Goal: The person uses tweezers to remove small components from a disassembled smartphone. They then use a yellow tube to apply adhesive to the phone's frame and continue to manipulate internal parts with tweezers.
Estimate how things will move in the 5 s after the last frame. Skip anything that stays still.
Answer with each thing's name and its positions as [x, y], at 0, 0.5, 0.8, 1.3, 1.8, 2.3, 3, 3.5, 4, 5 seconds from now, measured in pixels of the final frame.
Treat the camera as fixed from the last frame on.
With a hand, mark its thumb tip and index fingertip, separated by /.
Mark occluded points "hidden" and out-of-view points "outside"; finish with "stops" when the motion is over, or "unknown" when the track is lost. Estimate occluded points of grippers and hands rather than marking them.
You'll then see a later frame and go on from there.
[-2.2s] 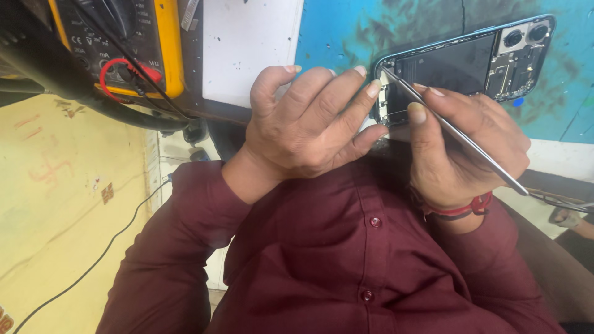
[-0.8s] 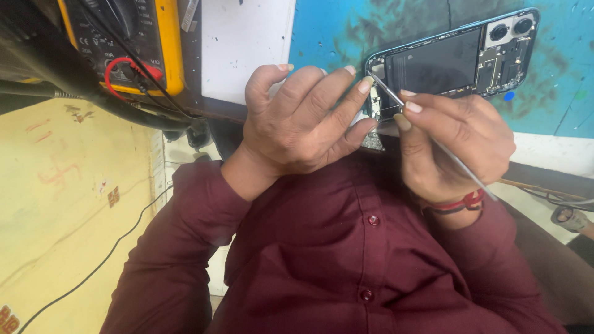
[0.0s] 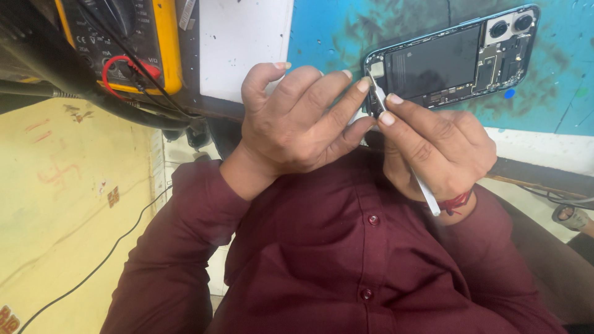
metal tweezers: [405, 147] [401, 143] [402, 141] [403, 142] [402, 130] [411, 119] [417, 104] [423, 108] [416, 106] [422, 111]
left hand: [356, 119]/[359, 81] [364, 113]/[365, 50] [364, 114]/[364, 50] [360, 107]/[358, 46] [331, 65]/[350, 49] [328, 44]/[341, 34] [327, 44]/[341, 34] [326, 49]/[335, 38] [329, 54]/[337, 41] [336, 101]/[340, 90]
right hand: [392, 114]/[382, 113] [389, 112]/[379, 110] [391, 110]/[381, 111] [387, 112]/[382, 111] [391, 99]/[381, 97] [386, 87]/[395, 83] [383, 76]/[394, 67] [384, 76]/[400, 68] [382, 72]/[394, 66] [384, 76]/[397, 73]

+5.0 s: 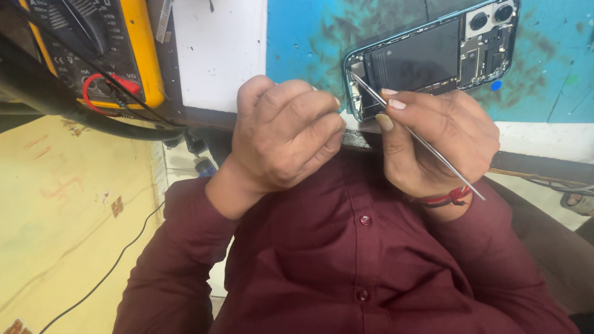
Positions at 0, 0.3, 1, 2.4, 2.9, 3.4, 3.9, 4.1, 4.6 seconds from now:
metal tweezers: [419, 137] [417, 138] [414, 135] [414, 137] [413, 136] [415, 140] [514, 153] [419, 39] [402, 23]
left hand: [335, 128]/[338, 119] [346, 131]/[348, 122] [346, 122]/[345, 115] [330, 102]/[324, 99] [325, 100]/[321, 99] [324, 101]/[320, 100] [317, 102]/[315, 102] [317, 103]/[315, 103] [312, 101]/[309, 100]
right hand: [380, 104]/[392, 103] [380, 104]/[390, 100] [376, 101]/[386, 101] [376, 102]/[387, 100] [377, 103]/[385, 101] [380, 109]/[390, 106] [447, 105]/[467, 96] [394, 72]/[415, 69] [369, 66]/[392, 69]

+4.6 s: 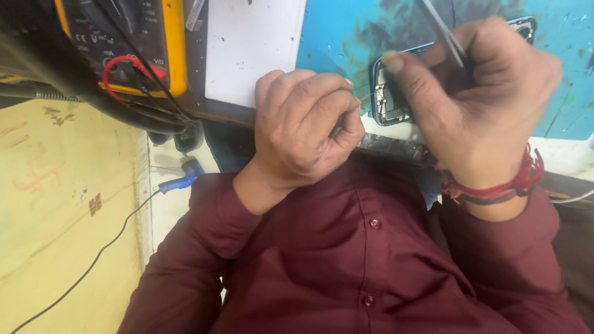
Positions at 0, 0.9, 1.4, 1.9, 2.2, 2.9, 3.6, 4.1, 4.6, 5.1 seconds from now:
metal tweezers: [444, 35] [417, 53] [443, 69] [436, 155] [409, 177] [446, 169] [399, 157] [402, 165] [538, 186] [503, 108]
thin adhesive seal strip: [369, 95] [371, 136] [356, 142] [351, 145] [353, 148] [334, 168] [312, 190] [345, 187] stops
left hand: [347, 102]/[349, 100] [352, 190]/[356, 176] [333, 186]/[328, 185] [337, 160]/[329, 161] [345, 161]/[340, 154] [377, 168]/[389, 156] [328, 154]/[323, 146] [271, 112]/[251, 107] [297, 177]/[285, 178] [396, 137]/[381, 77]
right hand: [407, 73]/[428, 76] [381, 81]/[423, 87] [412, 81]/[428, 85] [402, 150]/[427, 139] [392, 167]/[396, 154] [406, 167]/[413, 158] [384, 131]/[394, 123] [381, 135]/[407, 118] [508, 164]/[472, 138] [498, 89]/[506, 51]

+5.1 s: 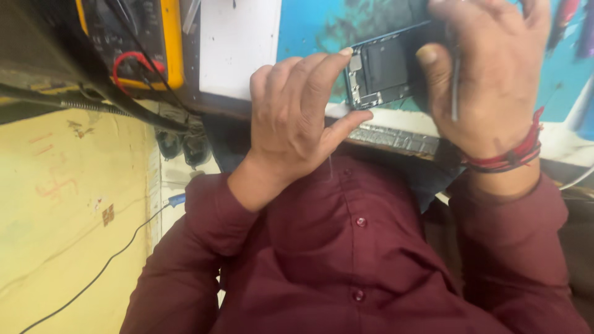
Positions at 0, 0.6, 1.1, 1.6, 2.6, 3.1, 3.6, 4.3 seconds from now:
opened smartphone: [408, 63] [392, 73] [396, 65] [399, 65] [398, 56] stops
metal tweezers: [455, 79] [453, 118] [482, 69] [463, 62] [442, 68] [430, 62] [443, 63] [442, 58]
left hand: [365, 115]/[339, 55] [349, 38]/[335, 19] [371, 31]/outside [396, 57]/[389, 8] [384, 27]/outside [371, 21]/outside [370, 19]/outside [373, 19]/outside
right hand: [448, 62]/[449, 28] [434, 114]/[447, 80] [452, 64]/[480, 32] [435, 39]/[442, 22] [407, 51]/[424, 32] [394, 44]/[407, 24] [408, 43]/[420, 26] [406, 37]/[419, 19]

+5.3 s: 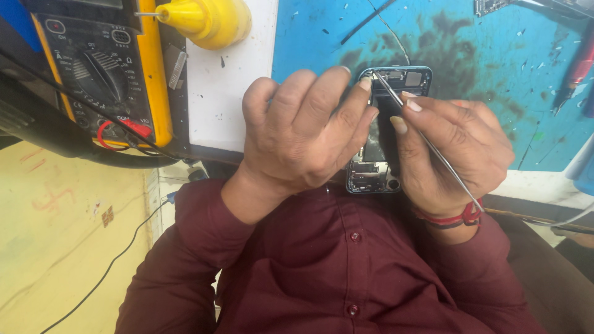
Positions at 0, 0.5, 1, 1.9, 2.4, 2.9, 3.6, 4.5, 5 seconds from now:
opened smartphone: [388, 130] [388, 129] [388, 130] [388, 131] [389, 131] [392, 147] [397, 134] [366, 105] [366, 105]
metal tweezers: [429, 142] [429, 142] [428, 142] [458, 137] [466, 138] [491, 117] [528, 86] stops
left hand: [365, 108]/[363, 81] [363, 106]/[359, 79] [364, 109]/[361, 78] [367, 105]/[360, 72] [366, 110]/[360, 71] [361, 113]/[340, 74] [394, 170]/[387, 100] [393, 208]/[430, 162] [324, 230]/[352, 208]
right hand: [395, 112]/[407, 104] [395, 111]/[407, 105] [394, 113]/[406, 105] [425, 112]/[437, 107] [440, 115]/[452, 110] [533, 136]/[537, 125] [381, 231]/[398, 202] unknown

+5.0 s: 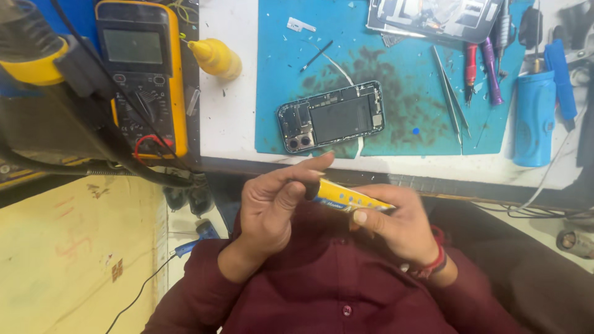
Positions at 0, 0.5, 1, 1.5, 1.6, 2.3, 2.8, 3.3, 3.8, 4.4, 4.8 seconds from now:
yellow adhesive tube: [351, 199] [478, 131] [433, 120] [430, 122] [430, 123] [430, 143] [430, 160] [428, 170] [431, 138] [421, 129] [424, 140]
left hand: [299, 187]/[320, 174] [245, 130]/[242, 140] [310, 149]/[270, 128] [308, 146]/[270, 129] [308, 146]/[269, 129] [307, 148]/[268, 133] [307, 150]/[268, 135] stops
right hand: [362, 212]/[354, 192] [469, 151]/[493, 134] [432, 125]/[452, 112] [430, 129]/[445, 117] [430, 134]/[444, 122] [432, 152]/[445, 141] [433, 166]/[445, 158] [431, 180]/[446, 168] [432, 153]/[447, 139] [424, 140]/[435, 126] [428, 151]/[439, 138]

